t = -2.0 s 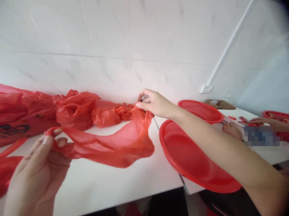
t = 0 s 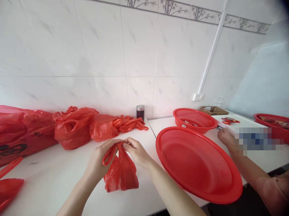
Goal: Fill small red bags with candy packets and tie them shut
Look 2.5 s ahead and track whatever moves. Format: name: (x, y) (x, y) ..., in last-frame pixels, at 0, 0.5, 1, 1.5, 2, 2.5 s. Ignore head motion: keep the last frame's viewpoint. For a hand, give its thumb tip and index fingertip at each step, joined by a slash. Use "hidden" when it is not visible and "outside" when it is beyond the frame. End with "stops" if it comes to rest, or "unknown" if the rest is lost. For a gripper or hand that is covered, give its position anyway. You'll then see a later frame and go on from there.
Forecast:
small red plastic bag: (121, 170) (115, 171) (119, 168) (119, 169) (120, 168) (122, 168)
left hand: (117, 149)/(122, 142) (92, 176)/(98, 176) (107, 160)/(109, 162) (104, 165)/(108, 164) (107, 157)/(109, 160) (106, 166)/(111, 163)
right hand: (124, 144)/(120, 146) (137, 142)/(134, 147) (127, 150)/(127, 152) (132, 149)/(130, 152) (134, 145)/(133, 148) (137, 146)/(136, 148)

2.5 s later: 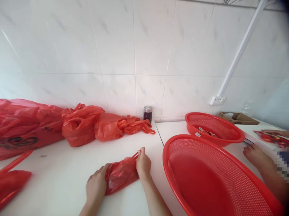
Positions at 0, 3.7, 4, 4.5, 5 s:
red plastic basket: (214, 128) (179, 154) (188, 173) (192, 164) (192, 164)
handful of candy packets: (206, 131) (176, 154) (183, 175) (187, 165) (187, 165)
left hand: (105, 170)/(112, 167) (158, 158)/(158, 155) (140, 163)/(140, 160) (136, 163)/(137, 163) (133, 159)/(133, 161)
right hand: (140, 151)/(139, 153) (252, 186)/(246, 177) outside/(225, 206) unknown

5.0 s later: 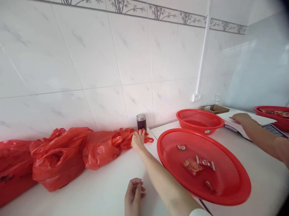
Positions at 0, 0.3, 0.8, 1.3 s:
small red plastic bag: hidden hidden (143, 150) (157, 125)
bundle of empty red plastic bags: (131, 138) (128, 135) (130, 156) (133, 143)
left hand: (141, 181)/(141, 182) (141, 181)/(140, 182) (122, 169)/(127, 162) (119, 151)/(119, 151)
right hand: (134, 139)/(132, 134) (136, 126)/(133, 124) (143, 142)/(139, 139) (167, 117)/(165, 115)

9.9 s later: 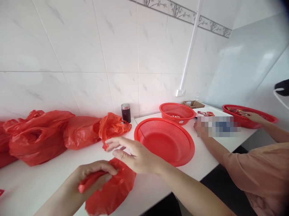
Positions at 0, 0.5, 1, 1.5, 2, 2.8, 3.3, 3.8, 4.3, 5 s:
small red plastic bag: (111, 187) (108, 200) (96, 182) (101, 189) (100, 174) (102, 180) (105, 181) (106, 177) (111, 175) (117, 181)
right hand: (114, 157)/(105, 149) (104, 168)/(107, 171) (126, 142)/(125, 145) (113, 165)/(109, 167) (122, 149)/(121, 150) (119, 159)/(115, 160) (122, 164)/(118, 163) (122, 159)/(117, 158) (128, 158)/(122, 155) (123, 142)/(123, 142)

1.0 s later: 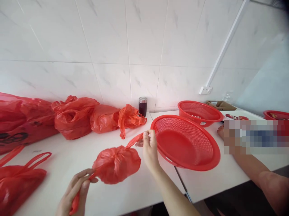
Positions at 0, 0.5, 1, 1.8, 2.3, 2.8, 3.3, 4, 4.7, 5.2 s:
small red plastic bag: (117, 164) (119, 170) (117, 158) (119, 163) (121, 165) (122, 161) (126, 161) (131, 168) (127, 161) (122, 163)
right hand: (145, 134)/(143, 137) (129, 152)/(126, 153) (137, 140)/(136, 140) (135, 149)/(131, 149) (136, 153)/(133, 152) (137, 149)/(132, 147) (142, 149)/(137, 146) (139, 134)/(138, 133) (142, 125)/(140, 127) (140, 131)/(140, 134)

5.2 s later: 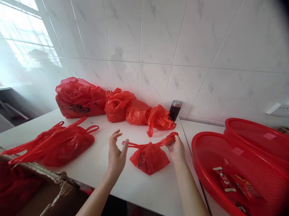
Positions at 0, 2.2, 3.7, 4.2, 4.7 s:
small red plastic bag: (150, 158) (81, 151) outside (4, 215) hidden
left hand: (131, 142)/(129, 137) (82, 144)/(79, 144) outside (20, 199)/(12, 206) unknown
right hand: (172, 134)/(170, 137) (147, 154)/(146, 156) (145, 157)/(145, 158) (146, 157)/(149, 157) (145, 157)/(148, 158)

